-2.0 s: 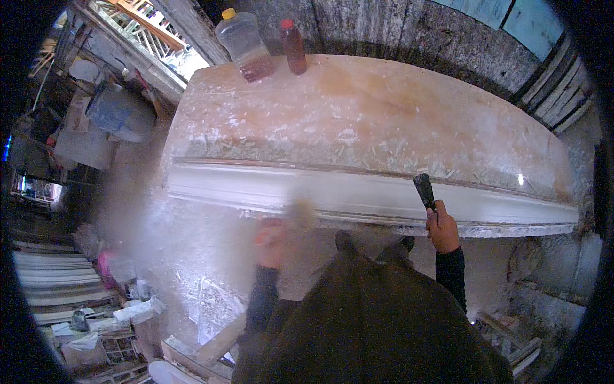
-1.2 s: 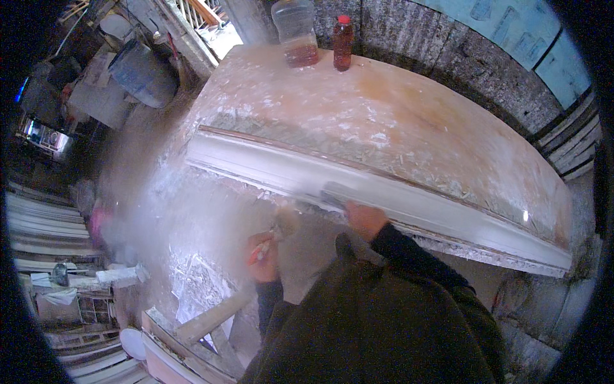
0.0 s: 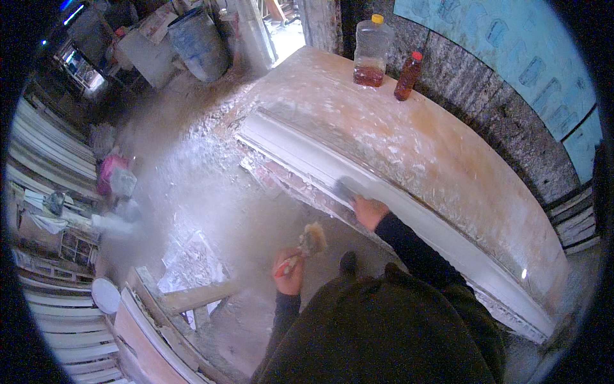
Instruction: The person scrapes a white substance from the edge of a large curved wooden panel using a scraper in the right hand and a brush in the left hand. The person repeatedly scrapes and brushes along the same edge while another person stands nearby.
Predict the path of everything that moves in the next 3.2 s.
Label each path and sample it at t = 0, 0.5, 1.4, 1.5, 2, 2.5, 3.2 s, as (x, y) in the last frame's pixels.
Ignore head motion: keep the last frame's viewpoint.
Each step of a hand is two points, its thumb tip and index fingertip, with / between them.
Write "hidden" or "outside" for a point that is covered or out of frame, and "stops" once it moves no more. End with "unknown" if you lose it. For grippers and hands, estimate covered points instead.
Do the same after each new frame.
metal scraper: (347, 194) (308, 167) (399, 231) (388, 224) (366, 214) (348, 200) (333, 191)
paintbrush with red-tipped handle: (304, 250) (315, 248) (346, 246) (346, 249) (344, 253) (339, 247) (339, 246)
left hand: (300, 258)/(298, 254) (311, 257)/(309, 254) (340, 253)/(336, 249) (342, 256)/(338, 252) (341, 260)/(339, 256) (337, 253)/(335, 251) (338, 254)/(333, 250)
right hand: (351, 204)/(358, 201) (315, 179)/(320, 176) (415, 244)/(399, 235) (402, 235)/(387, 226) (383, 224)/(370, 213) (362, 211)/(349, 201) (346, 201)/(331, 191)

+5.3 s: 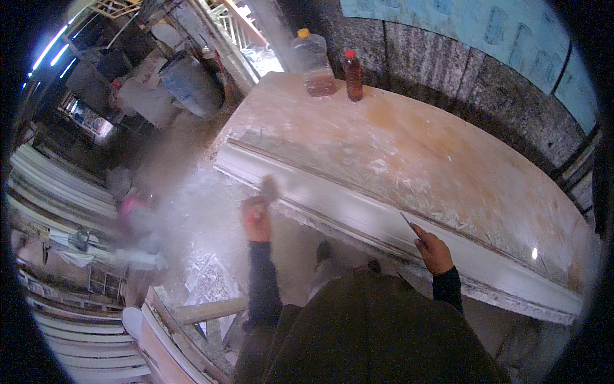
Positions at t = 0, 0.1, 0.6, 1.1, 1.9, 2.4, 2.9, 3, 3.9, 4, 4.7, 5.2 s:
metal scraper: (409, 223) (399, 217) (355, 203) (298, 186) (252, 177) (249, 173) (270, 185) (284, 193) (233, 170) (242, 175) (230, 171) (231, 153)
paintbrush with red-tipped handle: (266, 196) (333, 210) (231, 179) (204, 174) (210, 198) (215, 206) (232, 203) (229, 202) (219, 201) (222, 200) (213, 209) (237, 199)
left hand: (260, 204)/(262, 201) (315, 215)/(314, 209) (232, 189)/(230, 184) (206, 180)/(205, 177) (208, 205)/(206, 204) (215, 211)/(213, 209) (229, 211)/(228, 208) (227, 211)/(226, 207) (217, 207)/(217, 204) (220, 207)/(219, 205) (212, 215)/(211, 214) (233, 204)/(233, 203)
right hand: (417, 244)/(414, 224) (411, 239)/(407, 220) (367, 223)/(361, 205) (306, 202)/(306, 188) (253, 183)/(261, 180) (253, 181)/(259, 178) (272, 191)/(276, 183) (289, 202)/(286, 191) (238, 175)/(234, 169) (244, 180)/(240, 175) (236, 175)/(234, 171) (233, 163)/(232, 156)

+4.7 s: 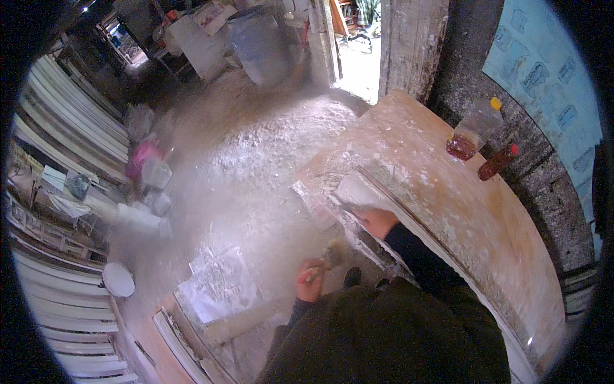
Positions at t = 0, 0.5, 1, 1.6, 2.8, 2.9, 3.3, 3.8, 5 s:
metal scraper: (349, 207) (359, 187) (452, 263) (446, 272) (443, 267) (444, 267) (443, 266) (450, 291) outside
paintbrush with red-tipped handle: (327, 259) (359, 254) (317, 200) (340, 208) (362, 193) (324, 164) (375, 221) (318, 187) (505, 349)
left hand: (323, 266)/(323, 265) (353, 259)/(351, 256) (320, 214)/(320, 209) (328, 212)/(330, 208) (351, 187)/(351, 183) (327, 167)/(327, 165) (344, 205)/(346, 201) (315, 196)/(316, 194) (506, 349)/(508, 346)
right hand: (359, 219)/(352, 209) (361, 202)/(357, 190) (449, 278)/(453, 267) (440, 283)/(450, 270) (438, 282)/(447, 266) (437, 281)/(448, 266) (438, 281)/(447, 266) (441, 307)/(453, 294) outside

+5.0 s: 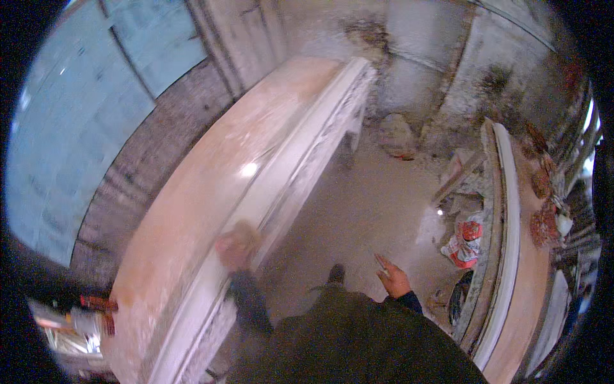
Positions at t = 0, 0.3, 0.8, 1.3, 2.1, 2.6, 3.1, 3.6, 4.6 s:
metal scraper: (381, 264) (433, 221) (430, 149) (404, 111) (376, 67) (377, 69) (376, 67) (377, 71) (372, 71)
paintbrush with red-tipped handle: (240, 239) (275, 170) (326, 124) (349, 91) (346, 85) (353, 81) (354, 76) (357, 72) (361, 76)
left hand: (238, 238)/(235, 236) (282, 167)/(281, 165) (324, 127)/(321, 126) (353, 93)/(350, 93) (347, 86)/(344, 87) (356, 83)/(353, 85) (358, 78)/(356, 78) (362, 74)/(360, 74) (367, 79)/(363, 76)
right hand: (382, 275)/(384, 258) (431, 235)/(437, 223) (433, 158)/(431, 147) (407, 116)/(403, 105) (383, 68)/(377, 66) (382, 68)/(381, 69) (381, 68)/(380, 69) (384, 74)/(375, 69) (375, 77)/(373, 71)

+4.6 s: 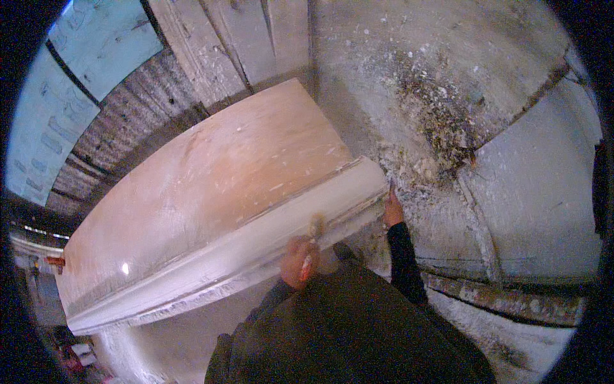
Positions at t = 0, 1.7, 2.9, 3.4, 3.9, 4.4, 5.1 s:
metal scraper: (391, 187) (399, 200) (364, 214) (372, 215) (334, 233) (326, 236) (321, 234)
paintbrush with red-tipped handle: (314, 238) (321, 248) (298, 254) (279, 276) (279, 279) (278, 278) (277, 285)
left hand: (314, 254)/(312, 244) (319, 256)/(314, 249) (297, 264)/(291, 264) (280, 289)/(273, 290) (281, 287)/(274, 290) (280, 291)/(275, 291) (280, 295)/(274, 296)
right hand: (387, 203)/(394, 187) (406, 200)/(403, 193) (376, 212)/(370, 207) (378, 214)/(378, 211) (342, 235)/(344, 230) (334, 237)/(335, 233) (327, 237)/(329, 233)

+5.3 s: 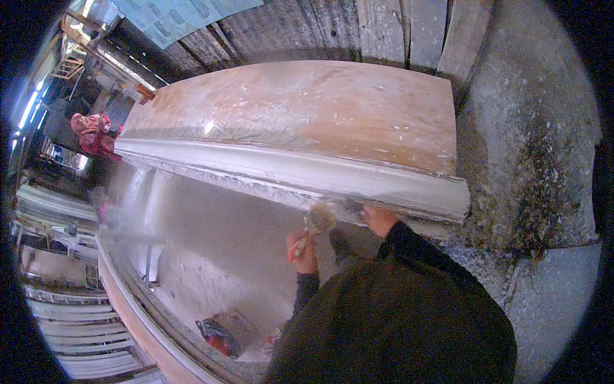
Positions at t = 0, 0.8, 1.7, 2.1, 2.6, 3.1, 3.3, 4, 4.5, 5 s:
metal scraper: (357, 208) (360, 212) (318, 208) (290, 186) (278, 186) (345, 175) (338, 177) (326, 201) (290, 191) (272, 183)
paintbrush with red-tipped handle: (313, 228) (303, 231) (300, 238) (294, 228) (277, 221) (227, 203) (251, 190) (210, 209) (241, 230) (243, 236)
left hand: (311, 236)/(305, 234) (300, 241)/(295, 239) (299, 247)/(294, 246) (292, 240)/(287, 239) (277, 232)/(273, 231) (235, 212)/(236, 210) (250, 206)/(251, 204) (205, 224)/(203, 219) (241, 238)/(238, 237) (243, 244)/(239, 243)
right hand: (363, 216)/(368, 214) (369, 227)/(368, 213) (327, 217)/(326, 206) (299, 198)/(299, 189) (288, 197)/(287, 190) (353, 190)/(357, 183) (347, 193)/(350, 185) (334, 214)/(335, 206) (297, 202)/(299, 197) (278, 194)/(281, 191)

